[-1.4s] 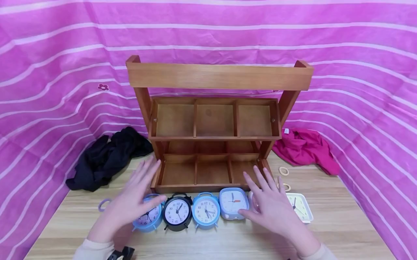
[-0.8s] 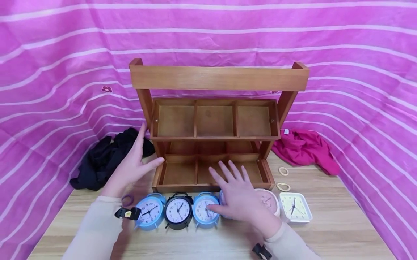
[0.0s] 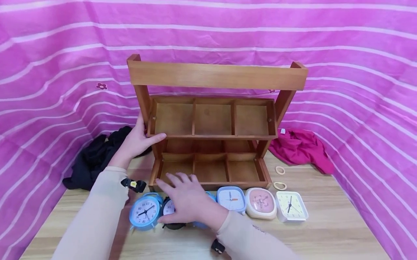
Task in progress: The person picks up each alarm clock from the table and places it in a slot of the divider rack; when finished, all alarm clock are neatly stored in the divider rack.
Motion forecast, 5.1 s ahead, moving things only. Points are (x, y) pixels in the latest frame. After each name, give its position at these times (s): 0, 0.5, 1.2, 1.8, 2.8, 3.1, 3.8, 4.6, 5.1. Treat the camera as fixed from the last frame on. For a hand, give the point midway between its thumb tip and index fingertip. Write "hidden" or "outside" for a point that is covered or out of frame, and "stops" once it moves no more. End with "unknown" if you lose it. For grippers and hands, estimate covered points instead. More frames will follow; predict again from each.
blue round alarm clock: (145, 212) (145, 212) (143, 212) (142, 203) (176, 170) stops
right hand: (153, 202) (136, 216) (137, 216) (136, 205) (169, 171) (170, 172) (169, 179) (168, 212) (167, 210)

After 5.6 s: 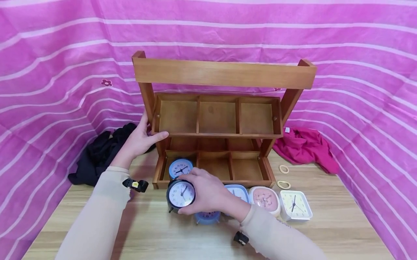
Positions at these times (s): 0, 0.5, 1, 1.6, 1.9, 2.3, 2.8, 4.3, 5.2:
black round alarm clock: (181, 194) (206, 164) (214, 165) (214, 168) stops
blue round alarm clock: (207, 212) (207, 212) (207, 212) (207, 212) (207, 212) (207, 212) (207, 212) (206, 204) (239, 163)
right hand: (175, 196) (201, 166) (209, 166) (210, 169) (210, 170) (210, 170) (206, 177) (198, 207) (234, 166)

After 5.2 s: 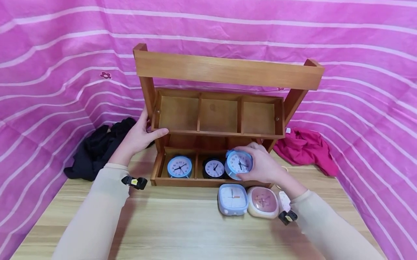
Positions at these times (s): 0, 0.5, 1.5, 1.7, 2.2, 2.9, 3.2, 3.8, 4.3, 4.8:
blue round alarm clock: (240, 163) (247, 162) (246, 166) stops
light blue square alarm clock: (233, 199) (233, 199) (233, 199) (233, 199) (233, 199) (233, 199) (234, 199) (230, 203) (219, 175) (187, 116)
right hand: (234, 165) (242, 163) (243, 168) (242, 168) (242, 168) (228, 196) (228, 201) (225, 205) (213, 177) (182, 116)

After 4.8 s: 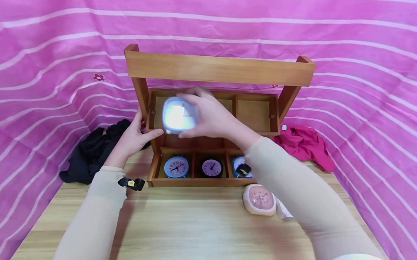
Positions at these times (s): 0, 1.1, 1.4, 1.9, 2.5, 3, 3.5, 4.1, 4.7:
pink and cream alarm clock: (260, 199) (260, 199) (260, 199) (260, 199) (258, 199) (257, 203) (260, 180) (231, 122) (215, 114)
right hand: (175, 116) (171, 120) (197, 149) (232, 184) (254, 204) (252, 208) (255, 184) (227, 126) (208, 115)

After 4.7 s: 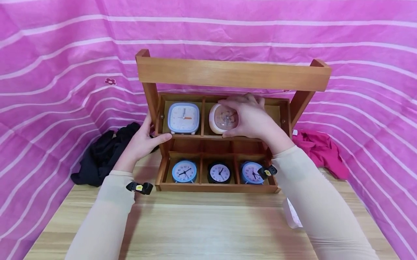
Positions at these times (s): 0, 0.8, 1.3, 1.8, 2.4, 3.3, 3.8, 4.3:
white square alarm clock: (293, 214) (293, 214) (293, 214) (293, 214) (303, 210) (304, 193) (288, 145) (272, 119)
right hand: (218, 119) (218, 120) (241, 141) (268, 171) (290, 210) (294, 193) (278, 145) (260, 118)

